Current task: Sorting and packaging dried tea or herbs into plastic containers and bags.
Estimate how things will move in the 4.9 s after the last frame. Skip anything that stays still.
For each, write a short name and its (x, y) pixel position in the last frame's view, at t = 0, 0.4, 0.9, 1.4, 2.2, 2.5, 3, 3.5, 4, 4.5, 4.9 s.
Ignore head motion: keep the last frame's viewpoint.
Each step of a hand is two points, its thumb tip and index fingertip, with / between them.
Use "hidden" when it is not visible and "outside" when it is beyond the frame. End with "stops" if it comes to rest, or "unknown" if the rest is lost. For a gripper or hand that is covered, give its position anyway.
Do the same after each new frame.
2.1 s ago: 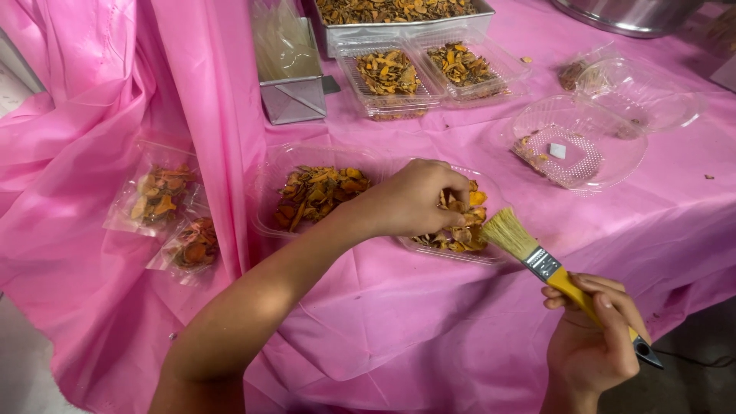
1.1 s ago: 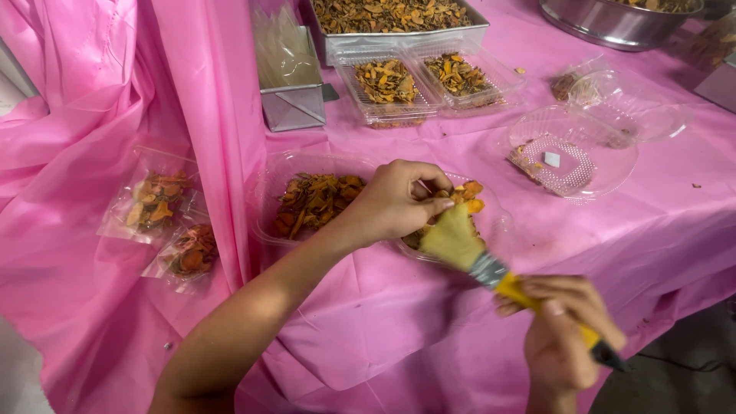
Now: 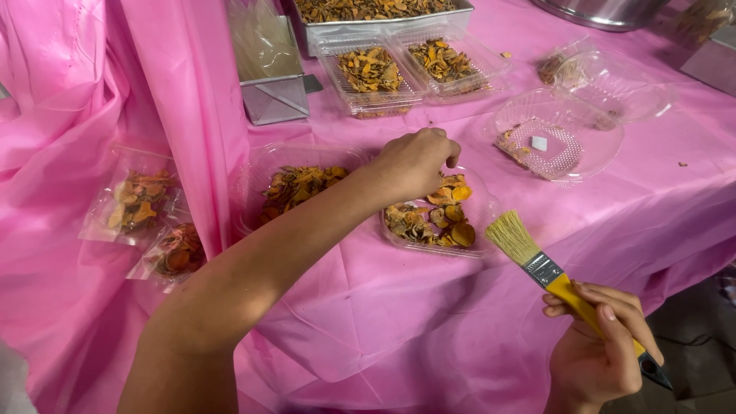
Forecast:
yellow-handled paintbrush: (558, 282) (557, 283) (555, 282) (555, 284) (554, 285) (554, 284) (552, 284) (549, 284) (553, 237) (529, 214) (522, 234)
left hand: (423, 177)/(448, 169) (438, 192)/(468, 199) (423, 221)/(432, 237) (414, 215)/(428, 237) (404, 199)/(417, 212) (398, 191)/(415, 205) (382, 189)/(395, 200) (376, 182)/(388, 192) (380, 191)/(392, 192) (457, 259)/(426, 218) (452, 275)/(413, 233)
right hand: (605, 313)/(581, 296) (604, 315)/(583, 298) (602, 313)/(581, 297) (602, 314)/(579, 296) (600, 314)/(579, 298) (600, 314)/(579, 298) (597, 313)/(576, 297) (593, 312)/(572, 299) (578, 258)/(581, 243) (532, 231)/(532, 219) (524, 239)/(522, 232)

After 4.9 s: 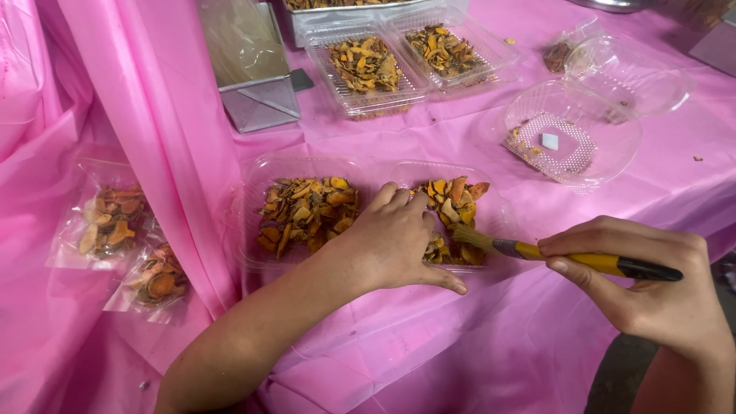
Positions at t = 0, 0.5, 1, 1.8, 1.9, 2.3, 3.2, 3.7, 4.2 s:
yellow-handled paintbrush: (547, 254) (539, 232) (570, 233) (569, 242) (573, 242) (587, 239) (599, 201) (537, 247) (594, 244)
broad dried yellow slice: hidden hidden hidden hidden hidden (453, 229) (463, 189) (466, 168) hidden
left hand: (465, 293)/(419, 243) (460, 294)/(431, 247) (488, 304)/(469, 245) (430, 237)/(432, 244) (419, 234)/(431, 247) (453, 227)/(444, 233) (452, 180)/(454, 188) (454, 152)/(456, 158) (409, 165)/(432, 165)
right hand: (550, 259)/(547, 252) (544, 237)/(546, 228) (582, 232)/(580, 221) (585, 245)/(582, 235) (592, 244)/(588, 235) (623, 244)/(616, 237) (642, 237)/(633, 224) (597, 255)/(581, 241) (656, 264)/(636, 253)

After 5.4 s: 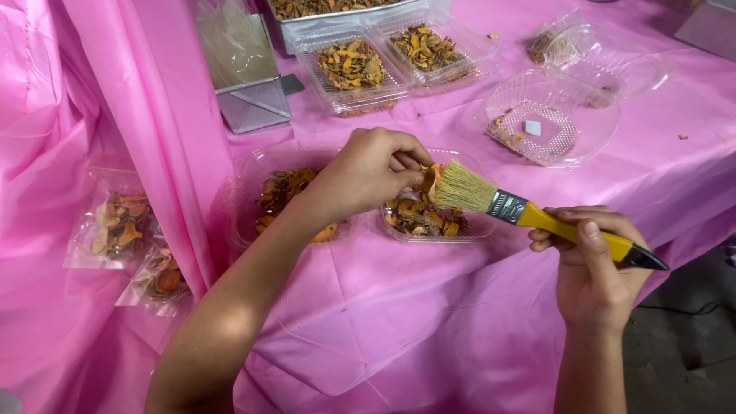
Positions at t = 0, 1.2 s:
yellow-handled paintbrush: (532, 216) (586, 201)
curled dried orange slice: (434, 178) (419, 168)
left hand: (416, 179)/(432, 170) (405, 145)/(425, 150)
right hand: (582, 227)/(569, 220) (635, 220)/(626, 221)

